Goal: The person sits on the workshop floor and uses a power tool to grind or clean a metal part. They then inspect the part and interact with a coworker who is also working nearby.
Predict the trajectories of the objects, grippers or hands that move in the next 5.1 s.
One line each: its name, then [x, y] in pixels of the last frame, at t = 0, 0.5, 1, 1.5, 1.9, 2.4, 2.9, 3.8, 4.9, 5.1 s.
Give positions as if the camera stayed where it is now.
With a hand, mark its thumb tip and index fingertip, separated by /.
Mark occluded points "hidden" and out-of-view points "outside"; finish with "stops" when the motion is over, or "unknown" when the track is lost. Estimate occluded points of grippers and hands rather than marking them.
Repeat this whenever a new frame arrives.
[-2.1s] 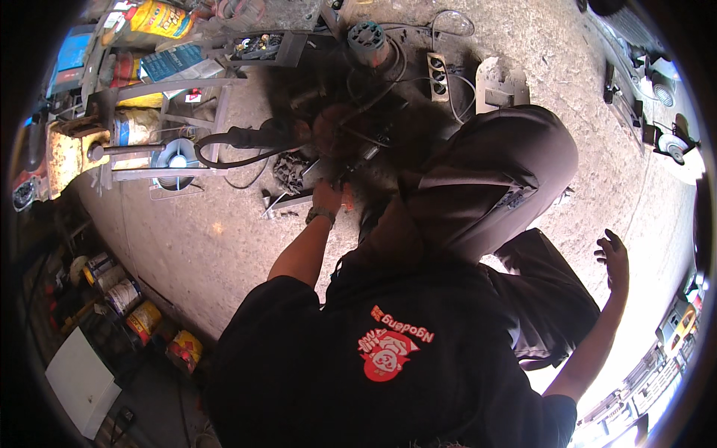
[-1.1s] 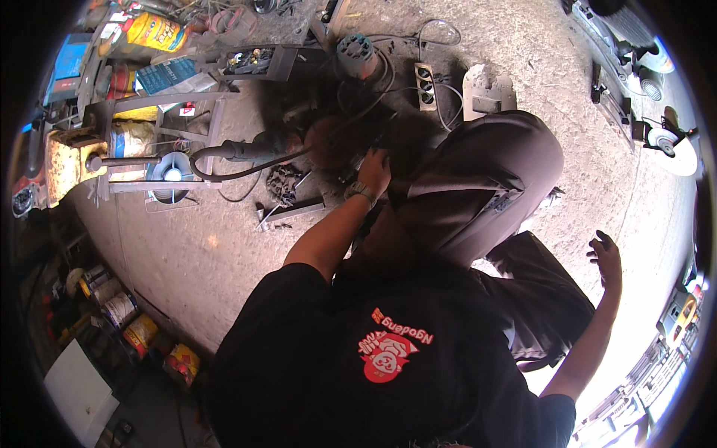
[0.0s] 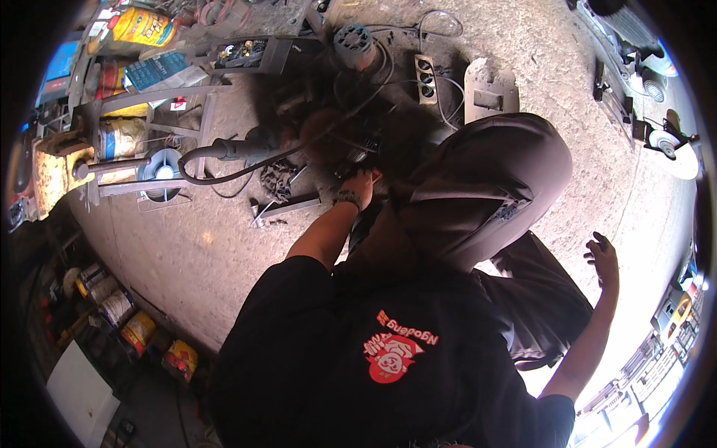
motor armature with black fan: [358, 158] [358, 158] [358, 158] [358, 158] [358, 158] [356, 158] [354, 158] [348, 148] [304, 208] [304, 178]
left hand: [367, 183]/[366, 176] [359, 189]/[356, 189] [384, 177]/[388, 164] [383, 156]/[381, 154] [359, 179]/[355, 174] [359, 162]/[356, 166] [349, 168]/[343, 156] [363, 160]/[351, 144] [324, 212]/[317, 192] [341, 167]/[324, 139]

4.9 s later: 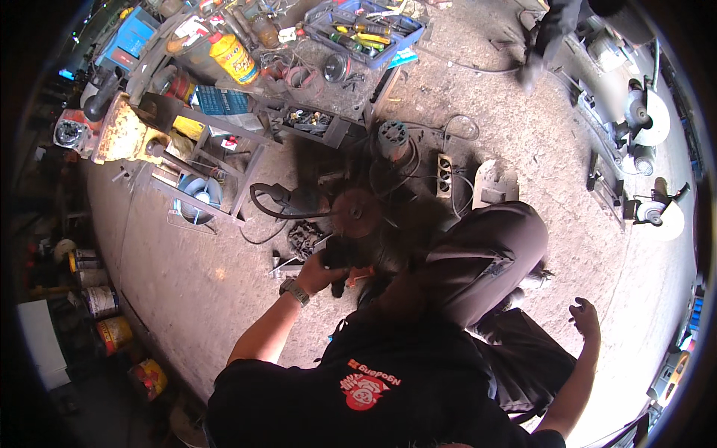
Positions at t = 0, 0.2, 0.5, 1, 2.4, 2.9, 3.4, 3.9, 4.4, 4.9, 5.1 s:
motor armature with black fan: [338, 258] [361, 220] [430, 154] [595, 141] [558, 129] [568, 127] [571, 131] [571, 136] [565, 136] [557, 135] [552, 132]
left hand: [345, 272]/[341, 254] [373, 232]/[364, 208] [430, 172]/[421, 140] [570, 158]/[570, 119] [548, 113]/[545, 111] [559, 141]/[553, 119] [557, 149]/[555, 117] [557, 145]/[556, 128] [552, 134]/[550, 123] [547, 124]/[542, 114] [543, 120]/[537, 110]
right hand: [572, 309]/[576, 300] [574, 306]/[580, 296] [575, 305]/[582, 295] [575, 296]/[585, 283] [574, 294]/[581, 280] [571, 292]/[579, 276] stops

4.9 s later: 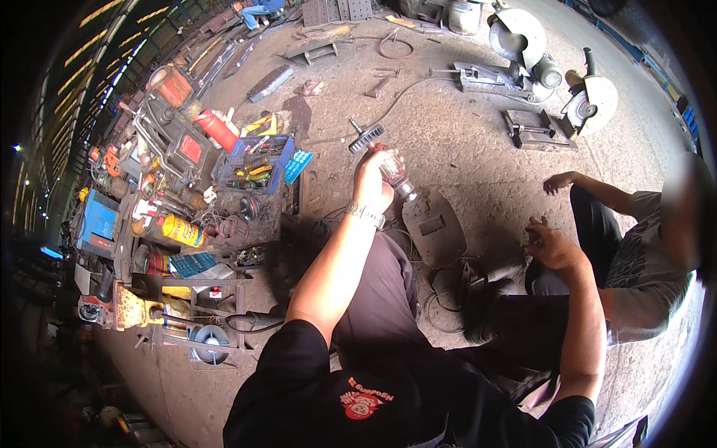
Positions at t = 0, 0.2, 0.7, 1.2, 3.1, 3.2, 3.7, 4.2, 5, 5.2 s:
right hand: [529, 253]/[530, 229] [527, 252]/[528, 229] [529, 253]/[530, 230] [529, 252]/[530, 231] [536, 253]/[537, 231] [537, 254]/[537, 230] [534, 251]/[535, 229] [536, 252]/[537, 230] [529, 245]/[527, 222] [522, 239]/[520, 206]

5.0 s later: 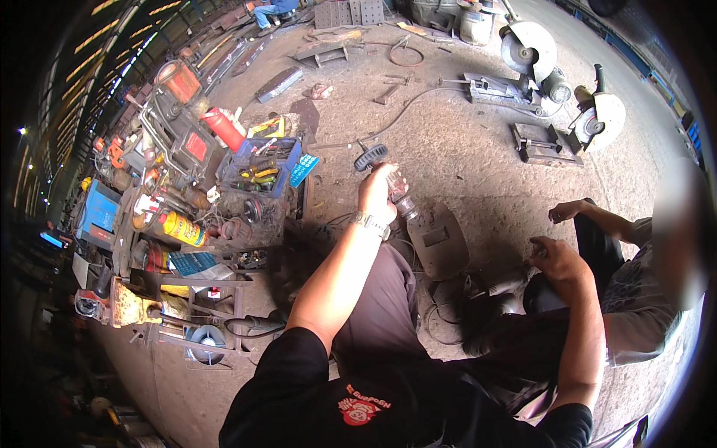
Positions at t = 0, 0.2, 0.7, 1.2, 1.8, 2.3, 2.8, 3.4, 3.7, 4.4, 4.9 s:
motor armature with black fan: [388, 179] [387, 178] [387, 174] [392, 176] [390, 176] [382, 174] [377, 158] [275, 350] [267, 379] [264, 335] [265, 340]
left hand: [393, 164]/[392, 166] [394, 165]/[393, 167] [391, 161]/[388, 161] [397, 162]/[395, 162] [394, 160]/[391, 160] [393, 158]/[391, 158] [384, 148]/[374, 148] [328, 327]/[309, 314] [311, 372]/[299, 370] [278, 338]/[275, 336] [297, 351]/[282, 347]
right hand: [535, 263]/[534, 239] [529, 257]/[529, 224] [529, 272]/[531, 245] [532, 276]/[533, 248] [531, 275]/[533, 242] [530, 277]/[530, 248] [538, 280]/[534, 252] [540, 278]/[530, 257] [543, 276]/[539, 257] [521, 338]/[528, 311] [501, 314]/[503, 287]

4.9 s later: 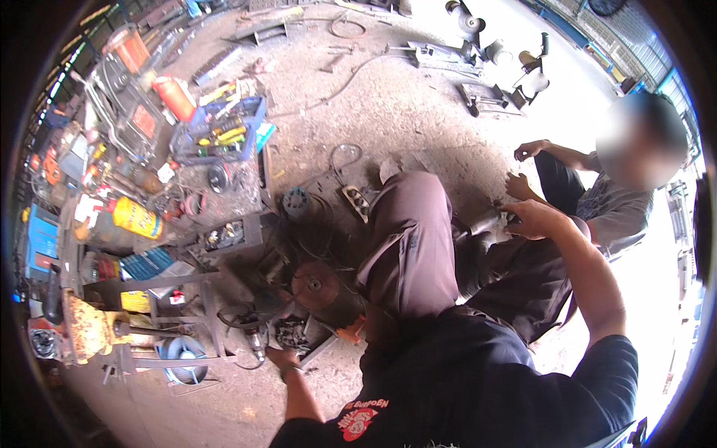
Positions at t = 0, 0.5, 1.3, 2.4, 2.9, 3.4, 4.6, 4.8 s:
left hand: [283, 342]/[265, 342] [299, 212]/[285, 199] [431, 156]/[423, 140] [421, 150]/[407, 125] [426, 156]/[413, 137] [420, 153]/[403, 127] [424, 155]/[408, 133] [425, 158]/[410, 136]
right hand: [510, 232]/[502, 209] [476, 164]/[466, 145] [492, 214]/[483, 199] [491, 204]/[481, 185] stops

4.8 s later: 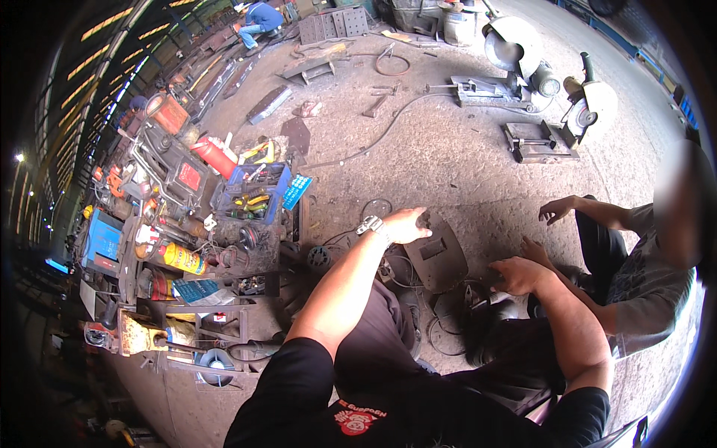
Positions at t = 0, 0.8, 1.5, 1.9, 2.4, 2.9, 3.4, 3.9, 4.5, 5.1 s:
left hand: [430, 235]/[422, 208] [429, 215]/[418, 215] [433, 219]/[424, 215] [430, 238]/[422, 227] stops

